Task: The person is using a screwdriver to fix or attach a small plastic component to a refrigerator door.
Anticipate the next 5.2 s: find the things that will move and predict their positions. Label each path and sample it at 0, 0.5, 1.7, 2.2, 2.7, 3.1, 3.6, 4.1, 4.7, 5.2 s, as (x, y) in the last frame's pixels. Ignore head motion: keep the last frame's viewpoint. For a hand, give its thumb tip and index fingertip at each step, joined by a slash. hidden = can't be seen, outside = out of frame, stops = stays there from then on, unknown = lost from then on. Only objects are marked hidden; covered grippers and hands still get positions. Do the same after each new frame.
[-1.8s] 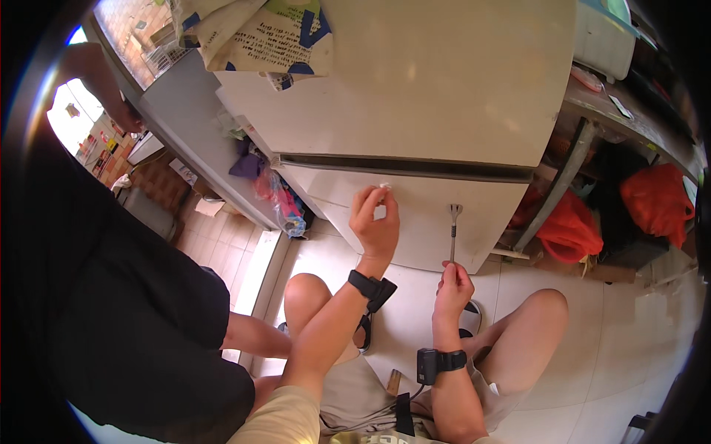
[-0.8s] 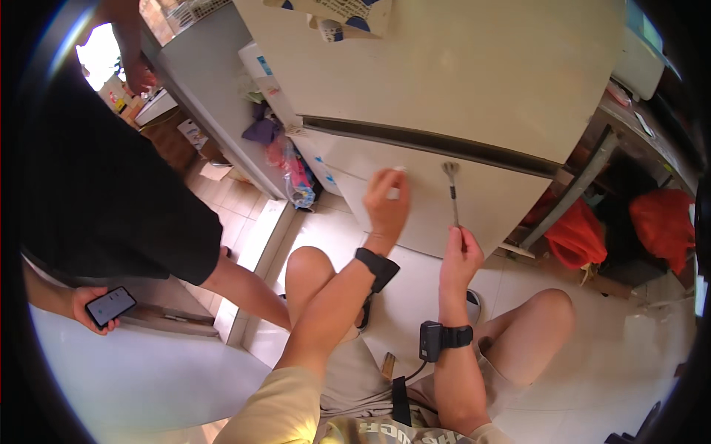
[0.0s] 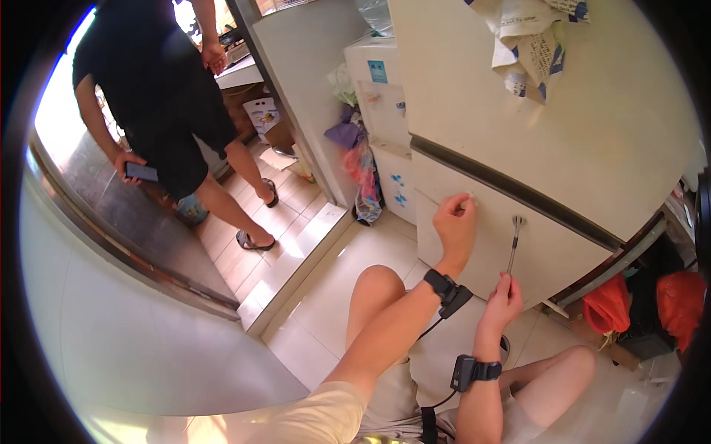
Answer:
metal tool with a flat flared head: (514, 246) (519, 249) (518, 268) (515, 251) (511, 247) (514, 242) (519, 256) (526, 272) (516, 263) (508, 256)
small white piece: (470, 196) (481, 201) (499, 212) (488, 200) (487, 200) (491, 198) (483, 195) (487, 205) (486, 202) (482, 201)
left hand: (468, 200)/(467, 198) (484, 207)/(481, 203) (500, 219)/(499, 212) (489, 207)/(488, 202) (488, 208)/(487, 201) (492, 207)/(490, 202) (486, 203)/(486, 198) (488, 212)/(488, 207) (487, 209)/(487, 204) (483, 207)/(483, 203)
right hand: (507, 276)/(499, 275) (513, 278)/(506, 275) (509, 293)/(503, 291) (514, 281)/(507, 278) (511, 278)/(504, 275) (516, 272)/(511, 270) (517, 286)/(510, 285) (522, 297)/(516, 294) (516, 289)/(510, 289) (511, 286)/(507, 286)

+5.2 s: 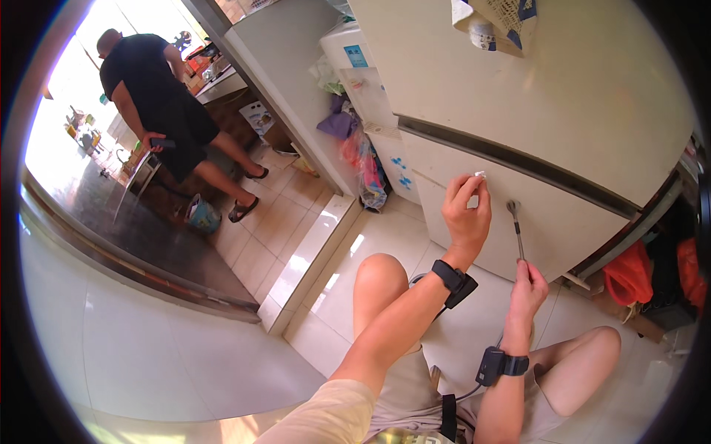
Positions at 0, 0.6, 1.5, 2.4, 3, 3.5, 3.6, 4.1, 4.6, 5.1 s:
metal tool with a flat flared head: (518, 231) (536, 243) (542, 241) (535, 246) (517, 224) (531, 217) (546, 230) (564, 237) (577, 271) (548, 236)
small white piece: (480, 175) (477, 172) (475, 165) (489, 182) (458, 164) (514, 182) (517, 183) (590, 212) (547, 212) (504, 212)
left hand: (482, 182)/(480, 177) (478, 178)/(476, 172) (478, 170)/(477, 165) (491, 188)/(490, 183) (460, 172)/(459, 168) (512, 189)/(513, 184) (516, 190)/(518, 185) (582, 216)/(589, 214) (559, 241)/(572, 236) (502, 219)/(505, 216)
right hand: (524, 262)/(519, 262) (530, 273)/(525, 271) (537, 270)/(533, 267) (532, 274)/(527, 276) (524, 256)/(519, 257) (537, 255)/(536, 254) (547, 265)/(543, 264) (552, 265)/(544, 260) (561, 291)/(554, 285) (539, 268)/(534, 264)

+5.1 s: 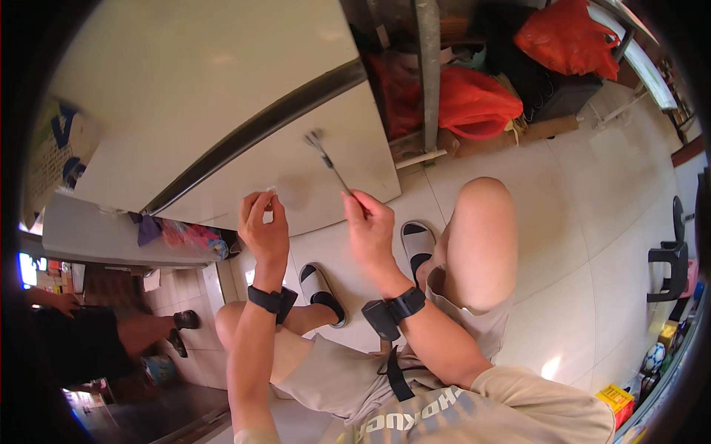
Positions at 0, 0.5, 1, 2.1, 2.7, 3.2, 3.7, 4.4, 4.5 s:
metal tool with a flat flared head: (331, 166) (345, 195) (320, 196) (308, 209) (303, 196) (342, 170) (352, 170) (355, 163) (354, 176)
small white piece: (270, 191) (284, 172) (255, 185) (234, 199) (244, 187) (241, 178) (299, 127) (323, 143) (321, 146)
left hand: (274, 197)/(273, 194) (286, 181)/(287, 177) (262, 190)/(259, 187) (237, 200)/(239, 200) (245, 193)/(242, 190) (248, 182)/(243, 179) (300, 138)/(301, 132) (323, 159)/(326, 148) (318, 161)/(321, 152)
right hand: (346, 201)/(342, 199) (354, 217)/(350, 213) (336, 220)/(334, 216) (322, 228)/(323, 223) (323, 222)/(323, 217) (349, 201)/(346, 197) (360, 202)/(353, 198) (362, 199)/(356, 195) (360, 206)/(356, 202)

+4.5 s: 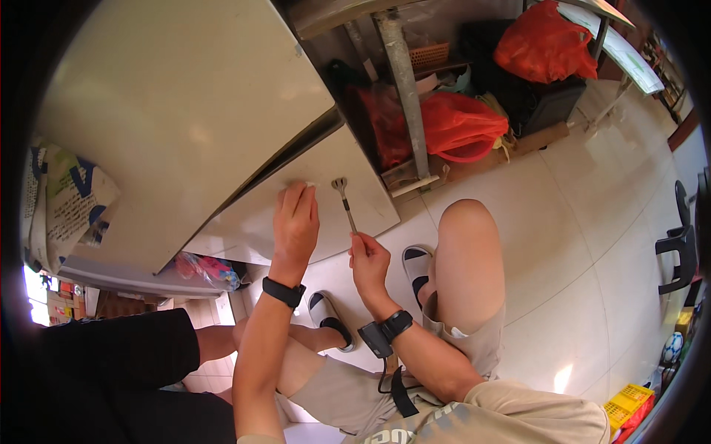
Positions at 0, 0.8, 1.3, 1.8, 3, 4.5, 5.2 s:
metal tool with a flat flared head: (347, 209) (339, 203) (333, 217) (329, 221) (318, 229) (316, 232) (328, 205)
small white piece: (311, 184) (301, 210) (298, 204) (287, 196) (267, 210) hidden hidden
left hand: (310, 198)/(312, 190) (303, 221)/(304, 213) (299, 215)/(301, 209) (290, 205)/(291, 202) (271, 218)/(271, 214) (243, 225)/(238, 223) (257, 220)/(249, 218)
right hand: (353, 235)/(350, 232) (349, 232)/(344, 229) (345, 241)/(343, 238) (340, 246)/(338, 244) (331, 251)/(330, 249) (330, 255)/(330, 252) (341, 237)/(338, 235)

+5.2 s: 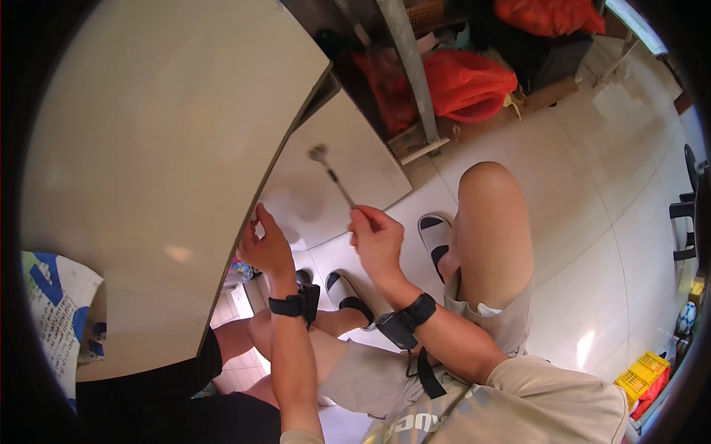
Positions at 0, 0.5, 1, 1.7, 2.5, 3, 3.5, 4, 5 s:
metal tool with a flat flared head: (336, 180) (345, 191) (341, 181) (236, 150) (249, 125) (211, 131) (179, 170) (197, 197) (198, 231)
small white piece: hidden (278, 196) (159, 134) (161, 133) (102, 123) (128, 152) (116, 189) (163, 216) (182, 248)
left hand: (260, 206)/(251, 205) (282, 203)/(278, 198) (161, 140)/(156, 139) (159, 140)/(157, 134) (107, 137)/(103, 124) (138, 163)/(135, 155) (125, 189)/(119, 186) (171, 217)/(166, 217) (186, 248)/(184, 248)
right hand: (354, 213)/(350, 210) (353, 221)/(351, 218) (353, 215)/(347, 212) (263, 196)/(257, 175) (268, 170)/(267, 155) (244, 177)/(239, 167) (217, 203)/(209, 190) (229, 218)/(225, 208) (224, 238)/(226, 231)

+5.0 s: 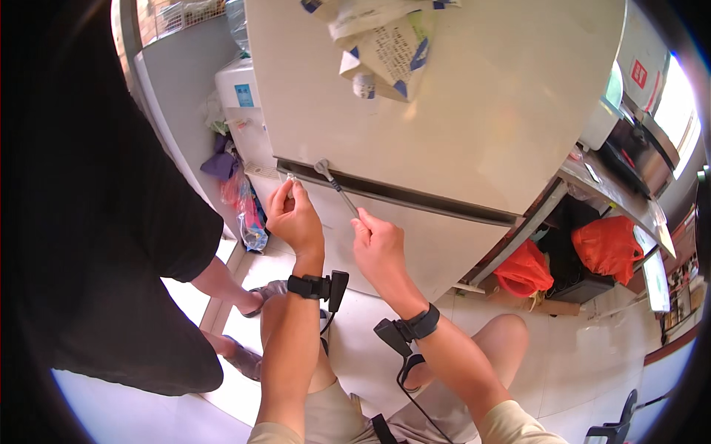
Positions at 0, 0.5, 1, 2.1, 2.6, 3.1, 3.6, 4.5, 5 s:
metal tool with a flat flared head: (339, 191) (371, 196) (511, 177) (505, 220) (488, 208) (487, 230) (483, 205) (449, 226) (462, 212)
small white piece: (291, 178) (297, 181) (331, 166) (514, 190) (553, 122) (553, 90) (481, 103) (424, 186) (441, 159)
left hand: (296, 183)/(292, 180) (301, 185)/(299, 184) (334, 175)/(331, 169) (500, 198)/(515, 194) (536, 131)/(551, 124) (542, 100)/(557, 98) (472, 120)/(485, 117) (419, 195)/(427, 192) (435, 168)/(443, 166)
right hand: (357, 219)/(358, 216) (387, 232)/(387, 221) (503, 221)/(502, 204) (486, 250)/(478, 239) (476, 246)/(468, 232) (476, 263)/(466, 251) (472, 243)/(463, 231) (442, 258)/(433, 246) (448, 250)/(435, 246)

